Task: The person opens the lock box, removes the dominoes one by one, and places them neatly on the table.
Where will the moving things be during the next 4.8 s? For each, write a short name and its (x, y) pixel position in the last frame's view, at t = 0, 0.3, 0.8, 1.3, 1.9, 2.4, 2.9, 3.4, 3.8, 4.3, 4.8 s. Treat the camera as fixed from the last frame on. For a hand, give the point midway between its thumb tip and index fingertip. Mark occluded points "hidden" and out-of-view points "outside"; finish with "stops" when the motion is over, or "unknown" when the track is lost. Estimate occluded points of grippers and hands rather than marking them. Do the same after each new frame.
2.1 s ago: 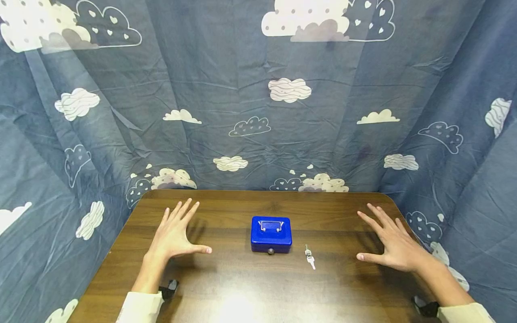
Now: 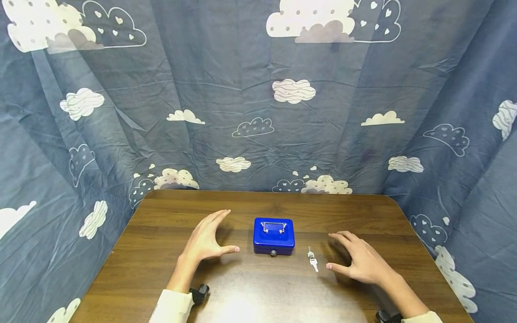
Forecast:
silver keys on a ring: (312, 258) (312, 258) (312, 258) (312, 258) (312, 256) (312, 256) (312, 259) (310, 255) (307, 253) (302, 249) (295, 248)
left hand: (242, 228) (251, 230) (260, 232) (266, 233) (270, 234) (270, 234) (269, 233) (269, 233) (268, 232) stops
right hand: (333, 248) (326, 250) (317, 252) (316, 259) (317, 259) (319, 256) (317, 256) (316, 256) (315, 254) (309, 249) (303, 251)

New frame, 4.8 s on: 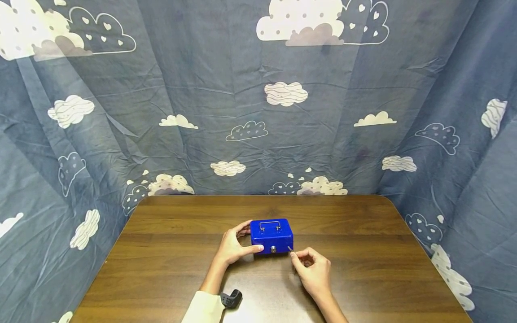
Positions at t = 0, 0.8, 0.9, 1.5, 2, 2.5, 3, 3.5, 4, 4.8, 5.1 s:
silver keys on a ring: (292, 251) (277, 253) stops
right hand: (299, 254) (286, 256) stops

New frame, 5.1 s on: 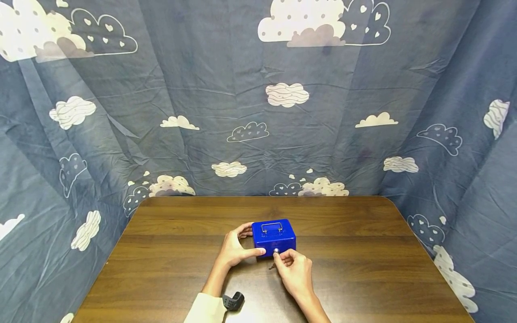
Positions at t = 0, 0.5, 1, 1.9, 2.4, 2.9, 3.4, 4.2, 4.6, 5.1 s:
silver keys on a ring: (276, 257) (276, 257) (276, 257) (275, 259) (275, 261) (274, 262) (274, 263) (273, 269) stops
right hand: (283, 256) (283, 256) (282, 256) (282, 256) (281, 256) (280, 258) (285, 256) (298, 253) (298, 249) (300, 242)

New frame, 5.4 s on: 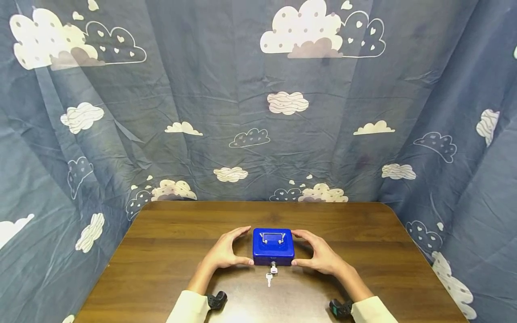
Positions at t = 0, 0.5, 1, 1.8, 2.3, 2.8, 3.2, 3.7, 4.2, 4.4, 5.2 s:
left hand: (260, 244) (261, 244) (263, 244) (261, 240) (262, 238) (262, 236) (263, 233) (264, 229) (264, 225) (263, 224) (264, 220)
right hand: (298, 246) (298, 244) (300, 245) (300, 242) (301, 241) (302, 239) (302, 237) (302, 232) (302, 229) (303, 228) (303, 224)

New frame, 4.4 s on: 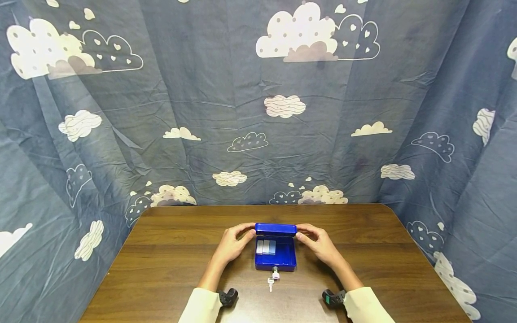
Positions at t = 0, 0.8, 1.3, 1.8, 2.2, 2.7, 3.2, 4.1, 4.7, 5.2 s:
left hand: (263, 227) (264, 223) (264, 221) (263, 221) (262, 224) (261, 230) (263, 241) (268, 248) stops
right hand: (303, 231) (303, 226) (301, 223) (300, 222) (299, 225) (302, 230) (296, 237) (285, 241) (280, 245) (279, 247)

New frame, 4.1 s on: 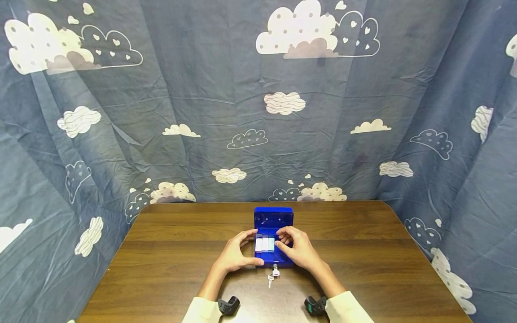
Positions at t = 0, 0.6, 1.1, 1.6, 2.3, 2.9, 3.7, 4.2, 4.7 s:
light blue domino: (271, 243) (271, 243) (271, 244) (272, 246) (272, 245) (273, 247) (276, 244) (280, 243) (284, 242)
right hand: (284, 238) (279, 241) (278, 244) (277, 247) (277, 246) (278, 246) (282, 244) (286, 243) (289, 242)

